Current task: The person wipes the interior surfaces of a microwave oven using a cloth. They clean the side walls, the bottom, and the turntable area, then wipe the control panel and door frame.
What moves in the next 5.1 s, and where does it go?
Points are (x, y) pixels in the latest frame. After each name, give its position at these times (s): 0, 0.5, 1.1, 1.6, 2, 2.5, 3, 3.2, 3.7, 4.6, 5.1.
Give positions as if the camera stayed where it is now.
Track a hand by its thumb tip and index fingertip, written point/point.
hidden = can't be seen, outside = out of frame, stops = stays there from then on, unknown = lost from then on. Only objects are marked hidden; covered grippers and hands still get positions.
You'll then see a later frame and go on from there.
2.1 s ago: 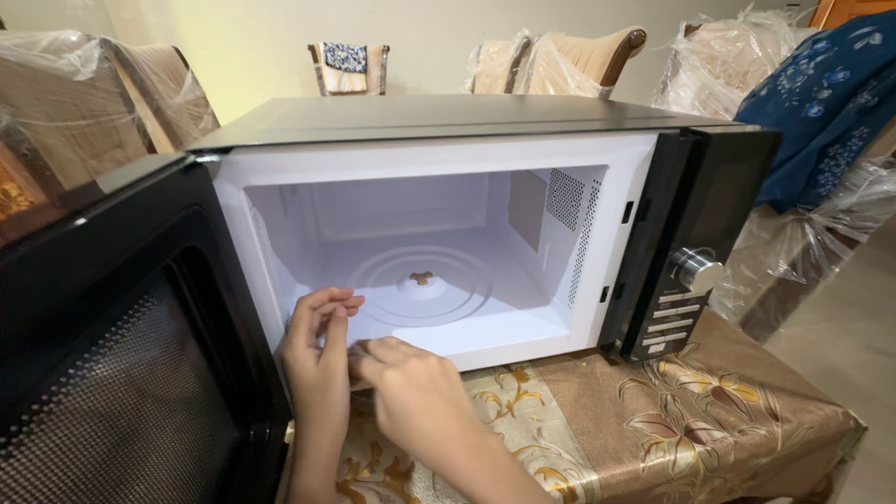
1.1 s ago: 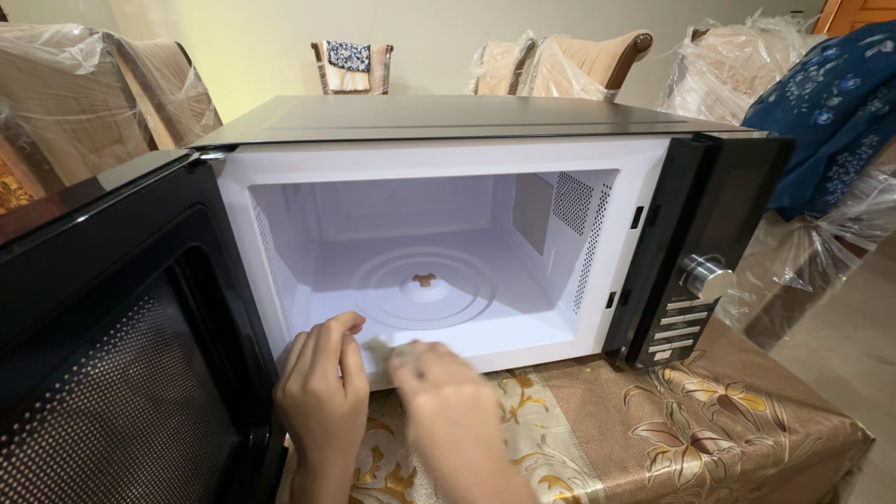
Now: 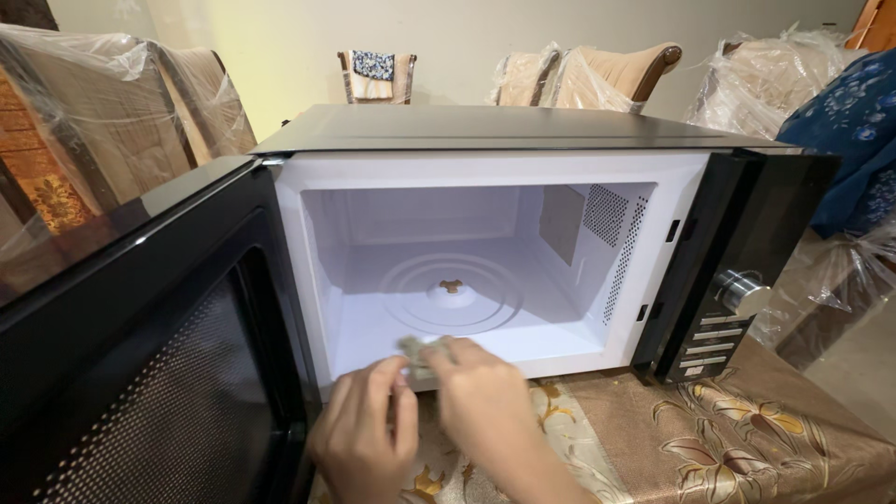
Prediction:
small pale green cloth: (417, 353) (378, 374) (556, 351) (568, 338) (617, 215) (584, 333) (551, 328) (543, 300) (591, 283) (590, 315) (605, 308)
left hand: (396, 372)/(396, 358) (362, 378)/(353, 361) (361, 375)/(362, 357) (361, 372)/(365, 356) (354, 374)/(361, 358) (389, 374)/(391, 356) (555, 324)/(538, 319) (551, 297)/(529, 283) (596, 266)/(585, 247) (599, 293)/(596, 285) (599, 288)/(599, 276)
right hand: (444, 378)/(430, 355) (418, 392)/(402, 367) (600, 379)/(568, 337) (606, 372)/(576, 332) (644, 237)/(623, 210) (618, 363)/(595, 334) (557, 368)/(565, 314) (660, 338)/(675, 318) (666, 334)/(672, 330) (647, 341)/(646, 329) (646, 343)/(641, 333)

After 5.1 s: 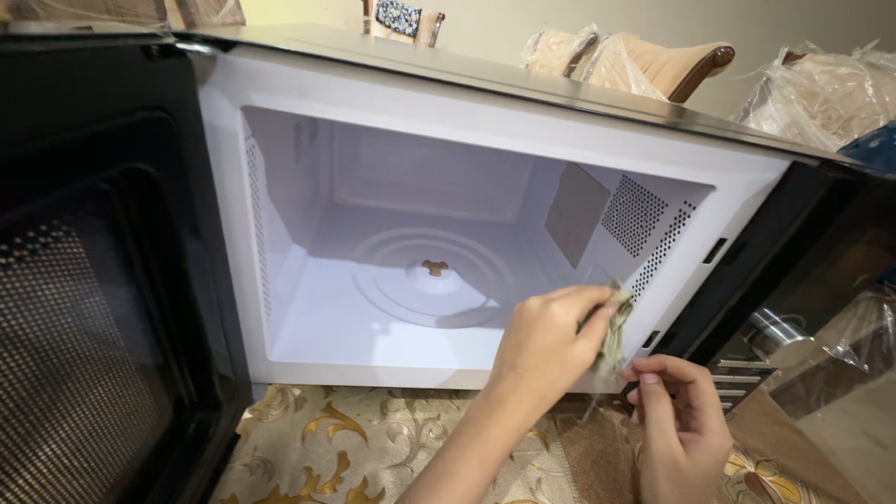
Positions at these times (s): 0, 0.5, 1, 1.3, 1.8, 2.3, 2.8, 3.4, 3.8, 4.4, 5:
small pale green cloth: (612, 330) (596, 344) (601, 350) (605, 354) (603, 350) (597, 332) (620, 310) (625, 306) (650, 283) (679, 249) (663, 232)
left hand: (610, 305)/(613, 292) (610, 316)/(612, 303) (609, 326)/(609, 312) (610, 323)/(611, 308) (613, 325)/(610, 308) (604, 303)/(600, 292) (623, 282)/(618, 267) (628, 273)/(627, 262) (655, 255)/(648, 240) (686, 215)/(676, 198) (660, 189)/(653, 173)
right hand: (648, 376)/(645, 364) (641, 377)/(635, 366) (639, 376)/(632, 365) (638, 376)/(631, 365) (640, 378)/(631, 366) (639, 379)/(629, 367) (633, 377)/(625, 366) stops

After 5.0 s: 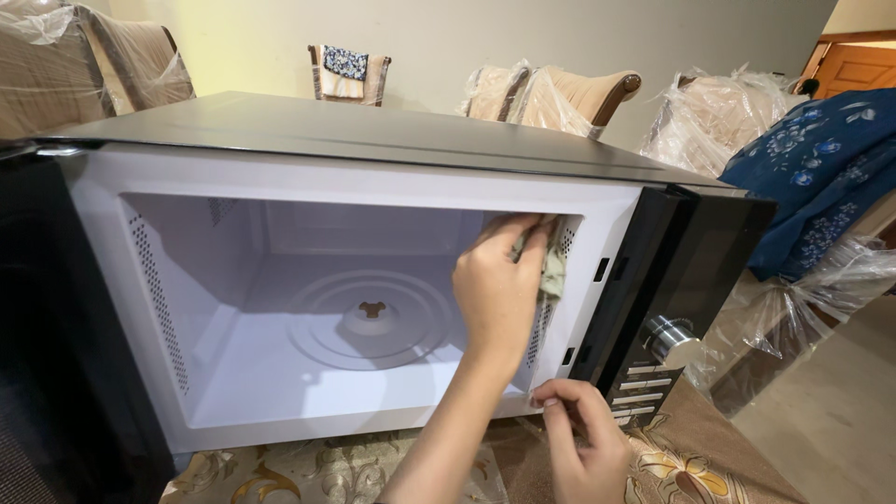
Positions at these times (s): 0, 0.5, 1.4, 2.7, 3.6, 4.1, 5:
small pale green cloth: (550, 263) (539, 287) (538, 265) (526, 276) (506, 280) (519, 264) (526, 299)
left hand: (541, 225)/(537, 211) (536, 254)/(533, 241) (530, 232)/(529, 222) (520, 242)/(519, 234) (503, 246)/(502, 243) (518, 230)/(520, 228) (527, 265)/(524, 254)
right hand: (551, 399)/(543, 391) (550, 398)/(542, 391) (557, 404)/(548, 397) (544, 403)/(560, 371) (542, 402)/(557, 372) (542, 402)/(556, 372) (543, 401)/(550, 375)

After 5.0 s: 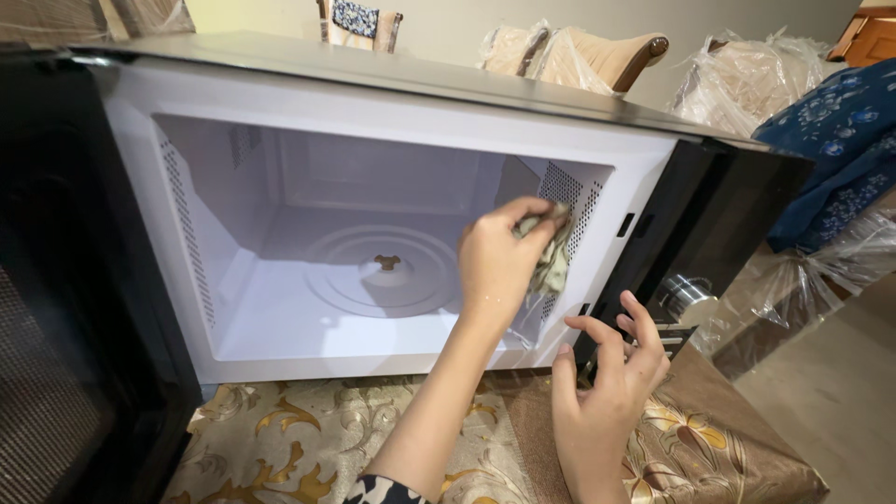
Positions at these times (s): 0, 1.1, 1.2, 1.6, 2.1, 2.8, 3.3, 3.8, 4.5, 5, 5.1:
small pale green cloth: (552, 252) (563, 238) (569, 215) (539, 231) (570, 252) (536, 344) (477, 372) (415, 371) (480, 347) (522, 172) (525, 177)
left hand: (555, 217)/(552, 206) (566, 202)/(556, 194) (568, 181)/(562, 170) (535, 197)/(534, 198) (566, 218)/(559, 207) (525, 339)/(529, 338) (543, 390)/(544, 373) (476, 388)/(488, 378) (458, 315)/(453, 298) (336, 298)/(330, 259) (338, 309)/(333, 267)
right hand: (563, 352)/(572, 327) (564, 355)/(573, 326) (565, 355)/(573, 328) (566, 357)/(573, 329) (568, 354)/(581, 326) (576, 356)/(591, 329) (595, 355)/(607, 331) (595, 360)/(604, 337) (499, 383)/(496, 343) (512, 214)/(512, 188) (512, 231)/(508, 202)

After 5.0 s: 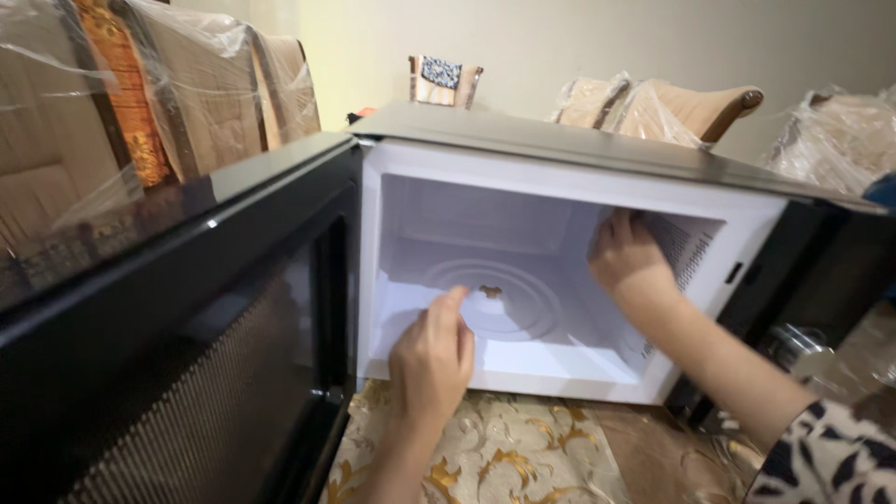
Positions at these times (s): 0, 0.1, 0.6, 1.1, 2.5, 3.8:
left hand: (461, 321)/(460, 288) (462, 329)/(464, 294) (462, 331)/(464, 300) (462, 331)/(467, 305) (463, 332)/(469, 308) (451, 330)/(456, 312)
right hand: (607, 256)/(607, 233) (603, 272)/(599, 245) (613, 272)/(608, 254) (611, 273)/(610, 259) (581, 246)/(581, 238) (602, 293)/(599, 276)

